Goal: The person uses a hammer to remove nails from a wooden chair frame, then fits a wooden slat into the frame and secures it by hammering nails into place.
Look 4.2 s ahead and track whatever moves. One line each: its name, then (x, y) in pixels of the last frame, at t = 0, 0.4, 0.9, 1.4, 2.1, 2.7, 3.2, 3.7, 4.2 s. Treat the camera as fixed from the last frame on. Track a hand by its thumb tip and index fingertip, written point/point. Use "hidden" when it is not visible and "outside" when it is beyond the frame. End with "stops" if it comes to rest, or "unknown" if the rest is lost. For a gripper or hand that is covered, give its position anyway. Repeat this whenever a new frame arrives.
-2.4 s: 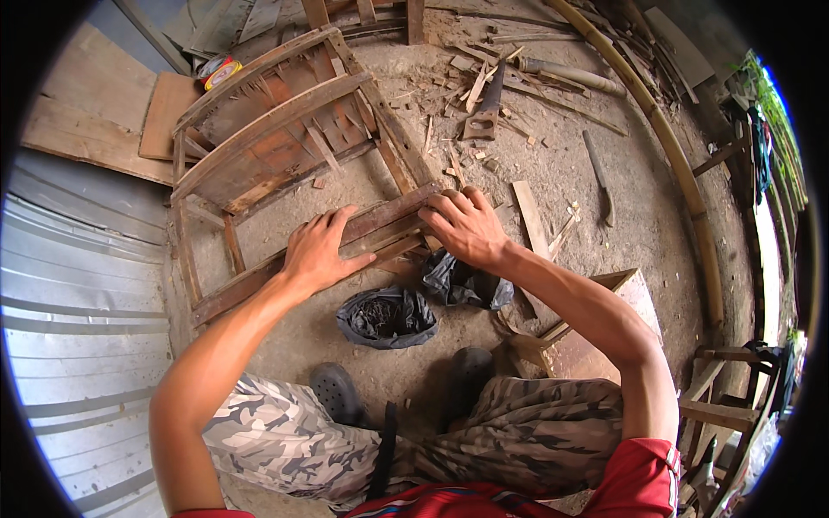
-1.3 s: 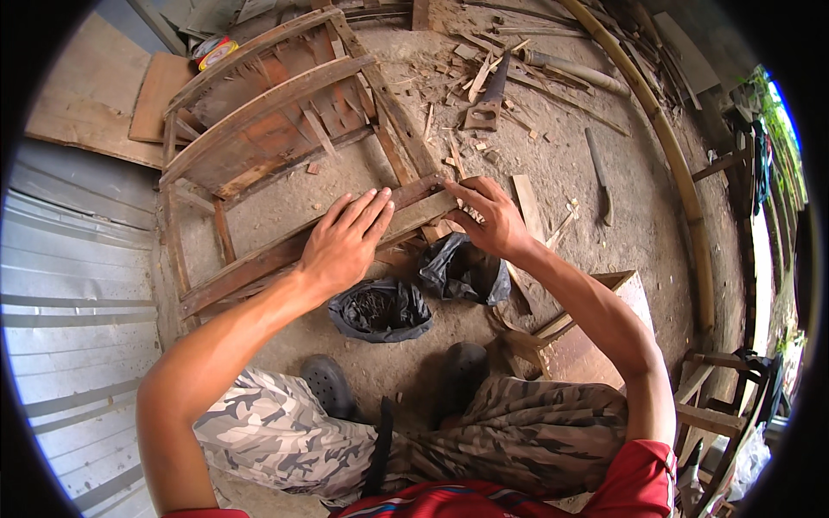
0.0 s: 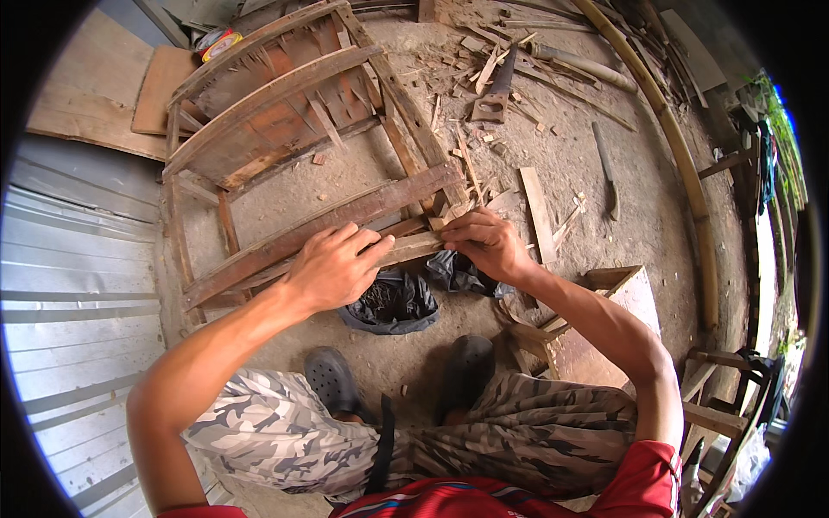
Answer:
short wooden slat: (389, 253) (397, 263) (396, 277) (391, 279) (453, 307) (420, 227) (400, 216) (397, 217) (388, 224)
left hand: (373, 272)/(388, 239) (373, 282)/(389, 252) (378, 294)/(379, 266) (379, 265)/(374, 274) (408, 230)/(405, 243) (378, 227)/(398, 242) (336, 242)/(370, 233) (359, 224)/(360, 237) (341, 233)/(347, 230)
right hand: (449, 249)/(448, 237) (449, 241)/(452, 237) (437, 280)/(433, 254) (429, 264)/(435, 242) (464, 269)/(465, 267) (492, 181)/(475, 200) (458, 183)/(453, 195) (456, 184)/(451, 201) (438, 205)/(442, 211)

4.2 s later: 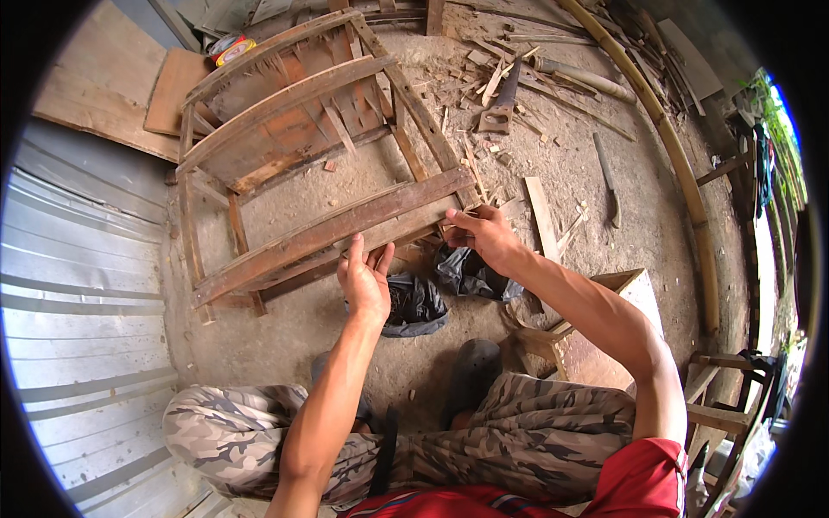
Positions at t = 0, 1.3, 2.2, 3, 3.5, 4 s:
left hand: (355, 235)/(361, 233) (370, 222)/(367, 223) (375, 221)/(384, 224) (374, 219)/(375, 224) stops
right hand: (450, 209)/(453, 216) (450, 218)/(468, 222) (465, 209)/(467, 210) (467, 217)/(465, 197) (464, 215)/(461, 202) (455, 217)/(467, 187)

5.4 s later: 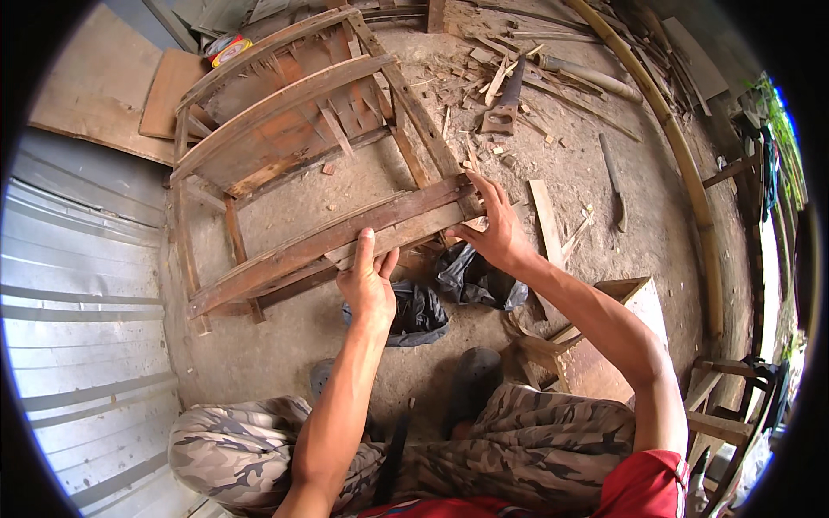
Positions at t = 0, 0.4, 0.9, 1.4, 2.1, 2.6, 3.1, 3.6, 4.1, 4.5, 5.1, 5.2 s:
left hand: (367, 231)/(364, 228) (370, 227)/(364, 224) (372, 227)/(369, 227) (375, 227)/(372, 227) (391, 217)/(383, 217) (390, 217)/(382, 218) (391, 221)/(383, 220) (388, 218)/(382, 220) (388, 225)/(382, 225) (393, 228)/(410, 241) (410, 248)/(364, 194) (410, 248)/(363, 196)
right hand: (448, 234)/(472, 172) (452, 228)/(466, 166) (460, 230)/(442, 189) (463, 229)/(442, 194) (459, 226)/(445, 192) (450, 236)/(438, 162) (443, 239)/(437, 180) (440, 240)/(433, 176) (438, 242)/(434, 184) (436, 236)/(432, 178) (429, 235)/(426, 177) (430, 237)/(427, 179)

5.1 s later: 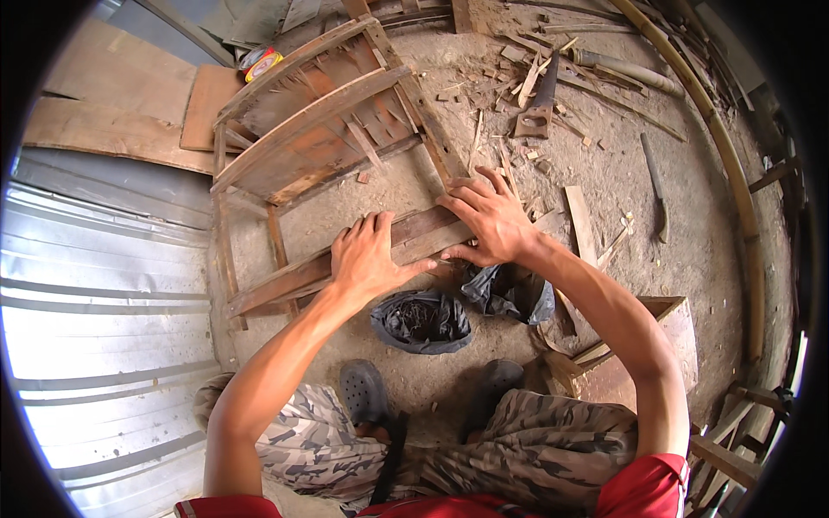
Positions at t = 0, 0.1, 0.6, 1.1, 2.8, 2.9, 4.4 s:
short wooden slat: (409, 250) (411, 251) (413, 256) (416, 250) (418, 250) (416, 249) (455, 281)
left hand: (429, 267)/(387, 213) (429, 267)/(387, 215) (429, 266)/(391, 221) (432, 260)/(391, 218) (419, 266)/(426, 209) (421, 263)/(429, 207) (439, 301)/(452, 251)
right hand: (447, 255)/(443, 197) (447, 258)/(444, 200) (452, 262)/(447, 203) (491, 238)/(516, 224) (451, 230)/(437, 235) (449, 228)/(438, 237) (486, 256)/(482, 277)

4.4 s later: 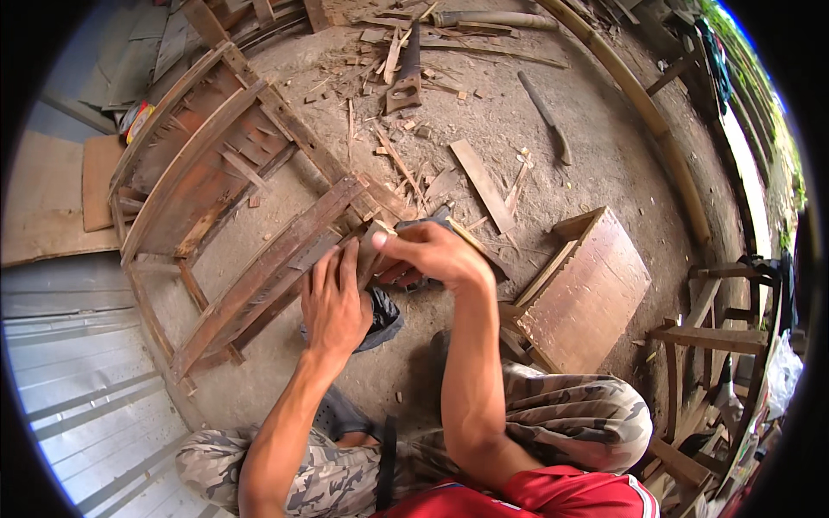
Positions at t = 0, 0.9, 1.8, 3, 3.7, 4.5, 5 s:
short wooden slat: (360, 263) (328, 135) (327, 126) (311, 155) (299, 167) stops
hand saw with wooden handle: (407, 74) (407, 74) (420, 80) (358, 15) (335, 132) (366, 139) (367, 119)
left hand: (353, 288)/(348, 235) (343, 138)/(319, 126) (346, 133)/(322, 117) (329, 140)/(303, 179) (325, 141)/(302, 176) (321, 140)/(297, 172) (319, 143)/(294, 174)
right hand: (379, 227)/(385, 250) (403, 101)/(429, 108) (411, 98)/(420, 106) (454, 106)/(467, 90) (405, 256)/(415, 201) (426, 285)/(431, 226) (422, 270)/(425, 206)

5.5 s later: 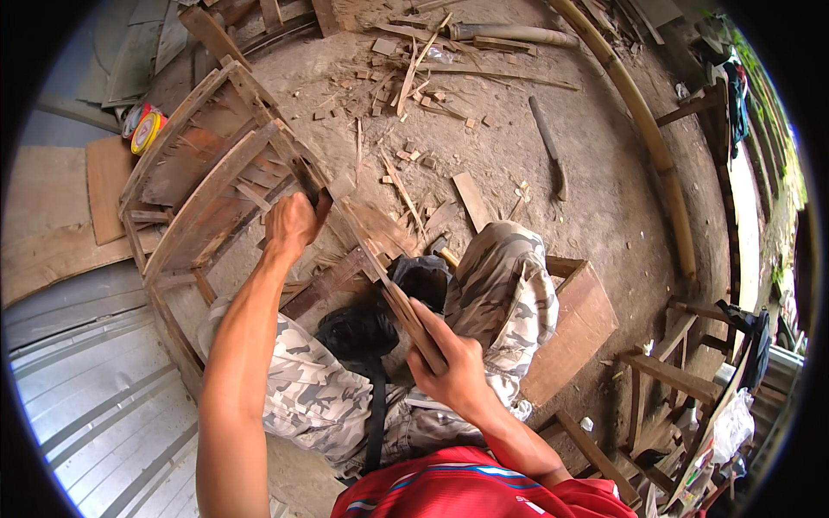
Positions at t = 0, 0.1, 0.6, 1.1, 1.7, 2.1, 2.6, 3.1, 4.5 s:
hand saw with wooden handle: (376, 265) (354, 226) (342, 210) (346, 210) (354, 227) (351, 218) (335, 204) (329, 196) (364, 259)
left hand: (328, 196)/(304, 218) (330, 194)/(306, 216) (333, 191)/(312, 212) (323, 194)/(315, 215) (326, 199)/(315, 220) (324, 198)/(320, 217) (333, 195)/(318, 217) (332, 195)/(320, 212) (314, 225)/(314, 229)
right hand: (408, 346)/(412, 292) (384, 307)/(391, 253) (385, 294)/(390, 243) (381, 291)/(386, 241) (386, 300)/(390, 249) (392, 296)/(392, 245) (377, 286)/(383, 236) (367, 257)/(370, 217) (413, 332)/(398, 281)

